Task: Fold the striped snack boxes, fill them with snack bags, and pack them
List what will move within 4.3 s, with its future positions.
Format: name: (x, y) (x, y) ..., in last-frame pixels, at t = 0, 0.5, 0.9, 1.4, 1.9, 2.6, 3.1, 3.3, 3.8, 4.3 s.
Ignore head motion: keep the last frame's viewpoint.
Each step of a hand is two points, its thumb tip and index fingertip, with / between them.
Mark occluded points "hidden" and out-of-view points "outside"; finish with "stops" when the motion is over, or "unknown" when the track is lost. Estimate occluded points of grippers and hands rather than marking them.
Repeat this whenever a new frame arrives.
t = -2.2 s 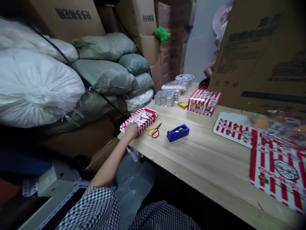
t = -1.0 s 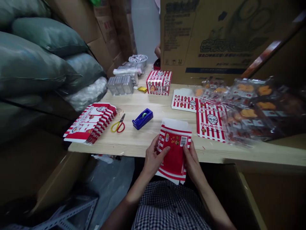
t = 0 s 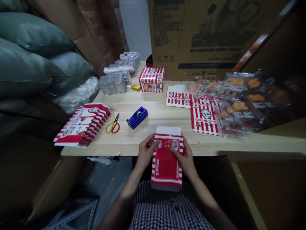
red and white striped snack box: (168, 159) (166, 166) (169, 161) (168, 165) (166, 163) (164, 171) (164, 165) (164, 165) (163, 173) (164, 170)
left hand: (159, 141)/(158, 134) (156, 145)/(154, 136) (157, 142)/(151, 130) (156, 142)/(153, 132) (153, 144)/(152, 135) (150, 145)/(150, 138) (158, 171)/(157, 157) (158, 168)/(158, 155) (150, 146)/(152, 143) (150, 143)/(151, 145)
right hand: (172, 148)/(180, 133) (177, 148)/(184, 133) (182, 140)/(185, 126) (182, 147)/(184, 129) (181, 153)/(177, 137) (175, 150)/(173, 143) (176, 150)/(177, 141) (173, 157)/(178, 137) (172, 162)/(172, 142) (170, 144)/(170, 141)

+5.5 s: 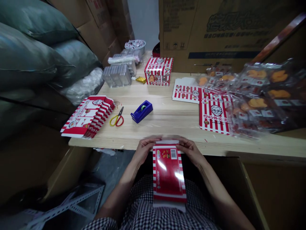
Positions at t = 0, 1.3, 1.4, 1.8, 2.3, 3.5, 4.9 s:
left hand: (157, 144)/(160, 140) (164, 144)/(166, 142) (162, 145)/(166, 142) (164, 145)/(166, 143) (166, 148)/(169, 147) (157, 151)/(162, 142) (159, 160)/(162, 156)
right hand: (176, 146)/(175, 138) (171, 144)/(170, 144) (172, 145)/(171, 145) (174, 145)/(170, 141) (177, 148)/(173, 145) (180, 153)/(176, 148) (174, 162)/(174, 152)

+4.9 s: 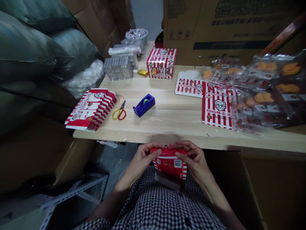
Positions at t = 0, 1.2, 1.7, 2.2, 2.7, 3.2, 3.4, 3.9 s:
red and white striped snack box: (170, 165) (169, 161) (166, 159) (168, 167) (170, 154) (173, 155) (170, 152) (180, 127)
left hand: (162, 152)/(164, 148) (163, 143)/(164, 135) (159, 135)/(162, 127) (161, 145)/(164, 139) (145, 121)/(145, 113) (140, 106)/(137, 109) (135, 109)/(135, 113) (140, 116)/(142, 118)
right hand: (176, 154)/(177, 145) (179, 145)/(175, 139) (176, 137)/(172, 131) (177, 146)/(174, 140) (181, 141)/(178, 136) (186, 142)/(183, 137) (184, 141)/(182, 135) (191, 137)/(189, 131)

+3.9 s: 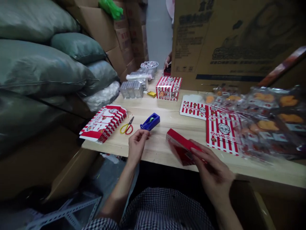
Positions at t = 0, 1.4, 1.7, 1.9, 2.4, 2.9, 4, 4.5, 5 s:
red and white striped snack box: (184, 148) (186, 154) (180, 154) (176, 148) (174, 141) (174, 141) (177, 139) (197, 138) (184, 152)
clear plastic snack bag: (263, 135) (263, 135) (263, 135) (263, 135) (269, 127) (282, 132) (121, 143) (140, 137) (143, 148)
left hand: (148, 133)/(150, 135) (170, 149)/(170, 136) (169, 145)/(172, 143) (170, 139)/(172, 138) (166, 134)/(166, 128) (167, 136)/(168, 132) (125, 145)/(124, 142) (143, 140)/(143, 135) (142, 140)/(141, 128)
right hand: (194, 158)/(192, 152) (209, 142)/(209, 138) (197, 150)/(200, 140) (192, 146)/(194, 140) (253, 130)/(265, 129) outside (175, 146)/(170, 125) (205, 136)/(192, 129) (179, 163)/(175, 141)

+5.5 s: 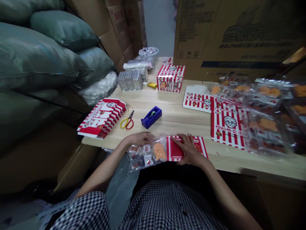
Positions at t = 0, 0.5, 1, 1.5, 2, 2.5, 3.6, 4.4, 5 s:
red and white striped snack box: (186, 148) (186, 149) (186, 149) (183, 150) (182, 145) (179, 141) (186, 141) (182, 139) (178, 183)
clear plastic snack bag: (147, 154) (151, 152) (153, 147) (154, 149) (157, 141) (174, 139) (203, 151) (198, 142) hidden
left hand: (154, 147)/(156, 143) (160, 142)/(158, 140) (147, 143)/(141, 136) (159, 137)/(160, 135) (154, 138)/(155, 131) (170, 143)/(174, 134) (176, 136)/(175, 130) (172, 131)/(175, 127) (170, 156)/(173, 150)
right hand: (179, 162)/(172, 139) (179, 163)/(172, 140) (178, 159)/(173, 138) (176, 162)/(170, 140) (171, 155)/(172, 132) (166, 149)/(189, 131) (201, 141)/(200, 141) (199, 138)/(196, 130) (191, 160)/(186, 154)

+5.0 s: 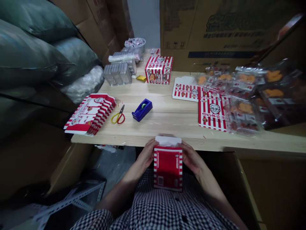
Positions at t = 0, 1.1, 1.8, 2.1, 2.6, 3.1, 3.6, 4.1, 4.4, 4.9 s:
red and white striped snack box: (168, 165) (168, 173) (167, 171) (168, 171) (168, 172) (167, 174) (172, 162) (171, 159) (168, 155) (173, 131)
left hand: (160, 144)/(163, 138) (159, 147)/(163, 143) (161, 145)/(164, 141) (162, 144)/(165, 142) (160, 151)/(166, 146) (158, 154)/(162, 150) (135, 115)/(133, 113) (135, 112)/(134, 115) (134, 118)/(133, 121) (161, 130)/(162, 125)
right hand: (179, 144)/(175, 140) (176, 147)/(173, 145) (174, 145)/(169, 142) (172, 143)/(170, 143) (178, 148)/(172, 146) (178, 154)/(173, 152) (182, 145)/(179, 141) (182, 142)/(179, 138) (183, 136)/(180, 132) (180, 137)/(174, 132)

